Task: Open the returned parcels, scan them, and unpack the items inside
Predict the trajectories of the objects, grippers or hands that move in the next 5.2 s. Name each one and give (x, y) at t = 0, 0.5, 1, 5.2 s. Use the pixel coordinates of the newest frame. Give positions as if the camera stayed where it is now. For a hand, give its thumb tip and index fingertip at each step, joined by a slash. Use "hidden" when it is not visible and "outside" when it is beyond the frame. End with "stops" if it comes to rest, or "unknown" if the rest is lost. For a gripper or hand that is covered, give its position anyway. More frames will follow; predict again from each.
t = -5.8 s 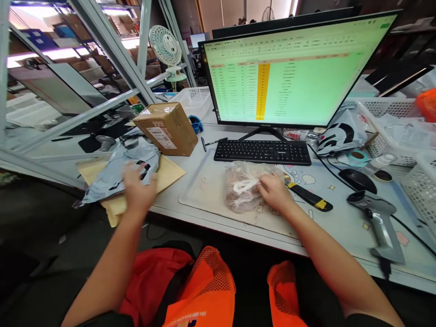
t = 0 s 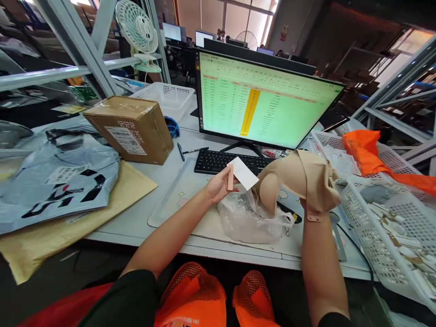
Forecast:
beige bra with tag: (298, 180) (269, 184) (279, 187) (257, 182)
left hand: (230, 165)/(240, 167) (237, 190)/(230, 170) (245, 209)/(230, 175) (224, 182)/(227, 172)

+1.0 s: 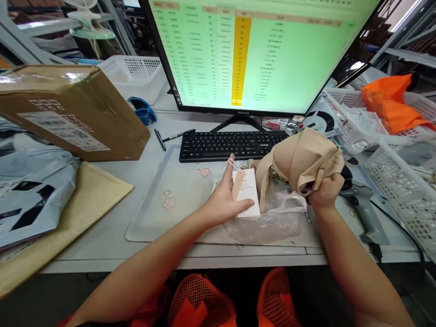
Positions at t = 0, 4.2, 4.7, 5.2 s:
beige bra with tag: (300, 163) (267, 161) (271, 194) (255, 216)
left hand: (253, 200)/(226, 156) (218, 168)/(221, 153) unknown

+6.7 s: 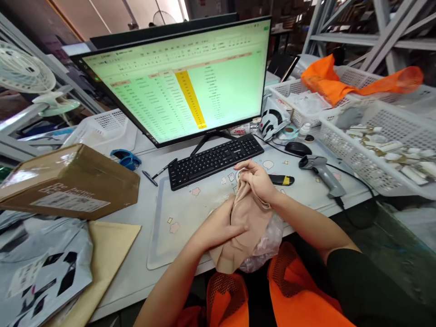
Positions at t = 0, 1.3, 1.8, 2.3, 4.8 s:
translucent white plastic bag: (266, 243) (266, 243) (266, 243) (265, 227) outside
grey poly mailer with black print: (41, 268) (41, 268) (41, 268) (41, 268) (200, 208)
yellow padded envelope: (102, 263) (102, 263) (102, 263) (102, 263) (252, 311)

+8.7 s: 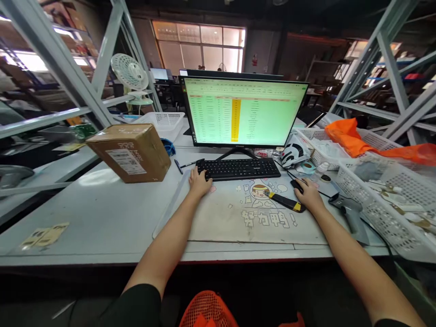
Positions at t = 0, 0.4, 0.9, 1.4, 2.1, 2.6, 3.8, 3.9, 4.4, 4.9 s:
left hand: (211, 178)/(206, 171) (212, 179)/(205, 170) (211, 179)/(206, 171) (211, 178)/(205, 170) (210, 177)/(205, 170) (211, 177)/(205, 170) (213, 176)/(208, 170) (219, 179)/(213, 171) stops
right hand: (296, 187)/(297, 179) (297, 187)/(296, 180) (296, 188)/(295, 181) (300, 187)/(299, 180) (300, 185)/(300, 179) (301, 186)/(300, 179) (302, 183)/(300, 176) (286, 182)/(283, 177) (229, 175)/(229, 169) (229, 173)/(230, 170)

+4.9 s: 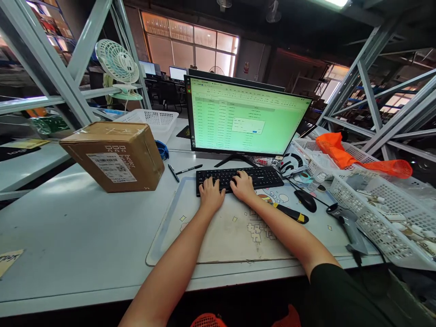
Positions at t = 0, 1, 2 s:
right hand: (231, 181)/(232, 178) (241, 174)/(246, 168) (244, 176)/(243, 173)

